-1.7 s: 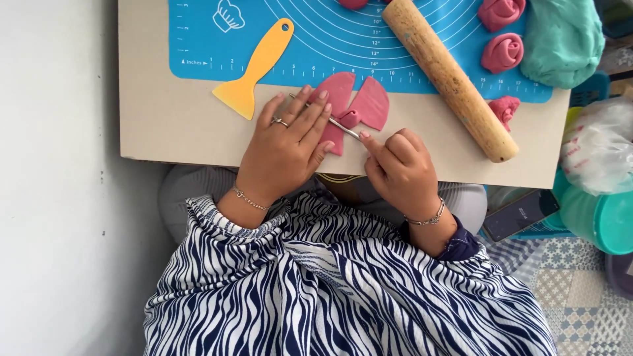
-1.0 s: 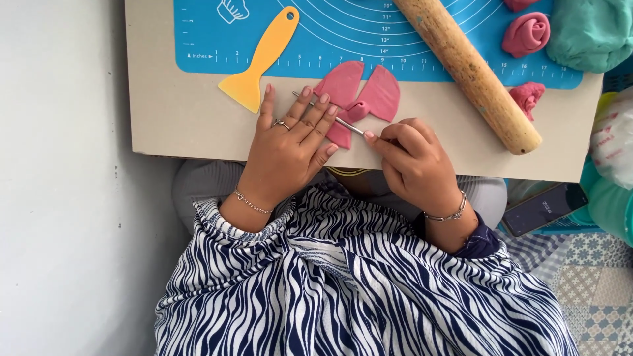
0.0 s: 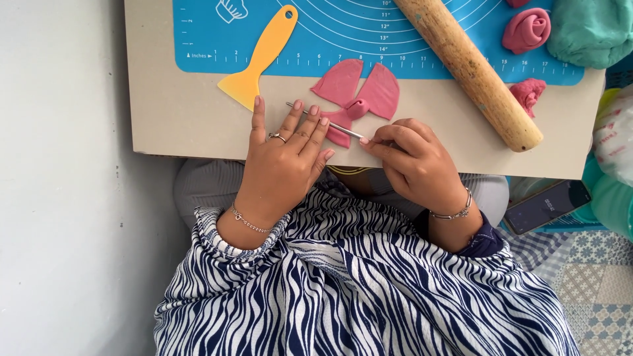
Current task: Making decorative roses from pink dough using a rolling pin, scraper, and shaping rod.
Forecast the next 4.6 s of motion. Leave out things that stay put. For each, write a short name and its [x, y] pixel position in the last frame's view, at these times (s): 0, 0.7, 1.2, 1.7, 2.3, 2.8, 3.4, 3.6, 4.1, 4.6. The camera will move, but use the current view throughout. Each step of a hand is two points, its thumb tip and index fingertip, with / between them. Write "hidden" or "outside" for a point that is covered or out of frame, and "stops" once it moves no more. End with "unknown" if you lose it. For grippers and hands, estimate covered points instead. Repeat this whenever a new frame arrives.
thin metal shaping rod: [344, 130] [342, 130] [339, 134] [338, 139] [336, 142] [335, 143] [326, 152] [341, 129] [349, 125] [344, 144]
left hand: [333, 148]/[330, 121] [327, 146]/[322, 108] [314, 142]/[319, 111] [307, 141]/[317, 114] [301, 141]/[315, 119] [307, 146]/[316, 119] [304, 153]/[308, 125] [319, 150]/[320, 110] [343, 147]/[344, 98] [331, 149]/[321, 106]
right hand: [382, 146]/[367, 148] [379, 144]/[369, 144] [368, 156]/[366, 155] [365, 165]/[358, 161] [359, 171]/[351, 163] [364, 169]/[352, 161] [349, 183]/[335, 173] [371, 170]/[352, 152] [381, 156]/[365, 138] [367, 169]/[348, 156]

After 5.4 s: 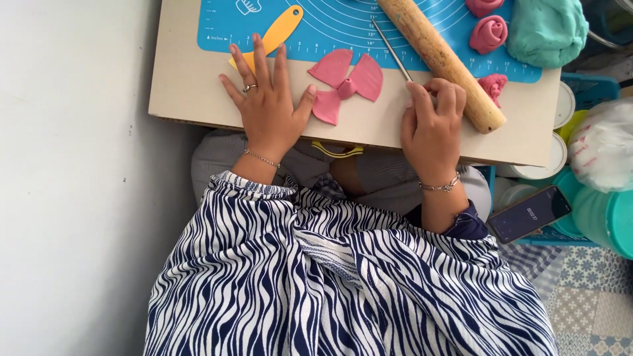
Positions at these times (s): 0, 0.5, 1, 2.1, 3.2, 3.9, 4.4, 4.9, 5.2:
left hand: [314, 84]/[281, 45] [317, 86]/[276, 37] [323, 87]/[276, 38] [340, 82]/[332, 83] [329, 68]/[336, 81] [333, 70]/[344, 64] [334, 72]/[348, 70] [335, 76]/[343, 81] [333, 75]/[340, 76]
right hand: [417, 101]/[408, 86] [420, 105]/[411, 88] [416, 103]/[409, 86] [347, 94]/[358, 94] [364, 78]/[353, 79] [358, 77]/[355, 70] [348, 82]/[349, 76] [363, 72]/[352, 76] [362, 80]/[353, 81]

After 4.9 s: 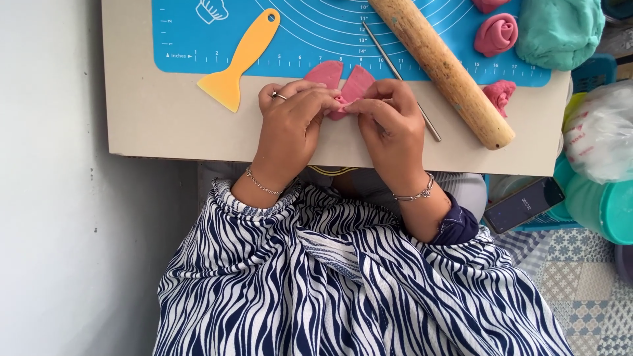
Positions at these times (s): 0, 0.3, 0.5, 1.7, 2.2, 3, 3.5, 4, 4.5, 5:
left hand: [329, 102]/[340, 109] [326, 100]/[335, 103] [324, 101]/[329, 105] [334, 112]/[339, 77] [337, 115]/[342, 77] [341, 118]/[340, 74] [341, 119]/[341, 75] [342, 118]/[342, 74] [343, 122]/[340, 74] [312, 120]/[335, 79]
right hand: [363, 99]/[351, 105] [361, 108]/[351, 110] [360, 111]/[353, 110] [360, 121]/[361, 95] [365, 122]/[362, 98] [368, 123]/[366, 98] [365, 125]/[363, 97] [364, 125]/[362, 96] [392, 117]/[384, 94] [365, 102]/[373, 84]

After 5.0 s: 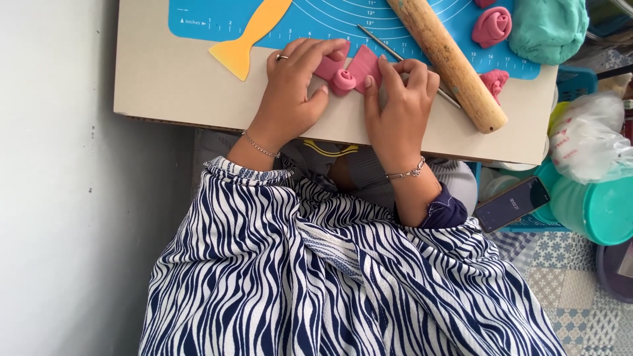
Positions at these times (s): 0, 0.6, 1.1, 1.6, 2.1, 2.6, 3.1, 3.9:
thin metal shaping rod: [408, 65] [402, 62] [362, 34] stops
left hand: [320, 89]/[346, 48] [320, 54]/[334, 37] [369, 49]/[379, 32] [356, 60]/[349, 61] [340, 64]/[333, 65] [349, 61]/[339, 65] [348, 66]/[352, 67] [347, 60]/[331, 66]
right hand: [371, 76]/[379, 61] [383, 67]/[384, 71] [373, 70]/[373, 53] [356, 72]/[372, 44] [362, 73]/[366, 57] [364, 68]/[365, 58] [360, 65]/[366, 43] [358, 67]/[361, 59]

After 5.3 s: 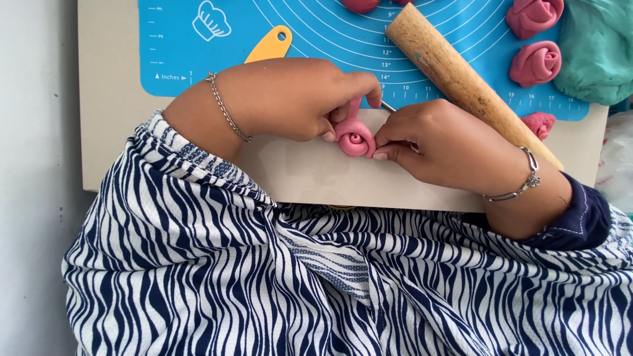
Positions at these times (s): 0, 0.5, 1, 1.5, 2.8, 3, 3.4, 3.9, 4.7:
thin metal shaping rod: [390, 109] [390, 109] [390, 109] [390, 109] [378, 71] [392, 48] [423, 78] stops
left hand: [331, 133]/[371, 110] [341, 136]/[371, 116] [345, 123]/[373, 93] [331, 126]/[370, 89] [331, 105]/[317, 91] [334, 96]/[335, 77] [327, 84]/[332, 80] [330, 99]/[326, 89] [339, 111]/[327, 106]
right hand: [380, 153]/[374, 156] [367, 155]/[386, 154] [356, 150]/[392, 147] [372, 149]/[388, 139] [361, 131]/[364, 94] [391, 93]/[365, 72] [366, 95]/[352, 86] [373, 92]/[351, 92] [353, 148]/[371, 104]

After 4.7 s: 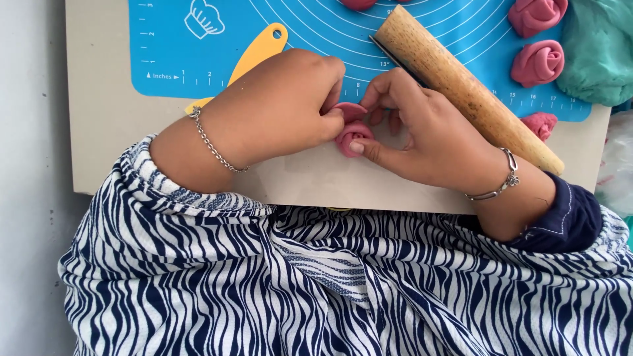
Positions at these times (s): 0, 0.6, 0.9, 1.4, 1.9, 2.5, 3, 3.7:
pink dough rose with petals: [354, 136] [358, 141] [363, 140] [364, 138] [364, 137] [368, 140] stops
left hand: [337, 112]/[324, 107] [339, 107]/[323, 111] [339, 108]/[340, 92] [341, 110]/[356, 94] [343, 117]/[366, 75] [345, 133]/[366, 105] [355, 135]/[346, 135] [372, 147]/[339, 139]
right hand: [350, 151]/[370, 107] [352, 154]/[343, 120] [349, 153]/[371, 130] [347, 158]/[365, 120] [386, 101]/[364, 57] [386, 114]/[374, 121] [385, 116]/[388, 124] [380, 124]/[372, 125]

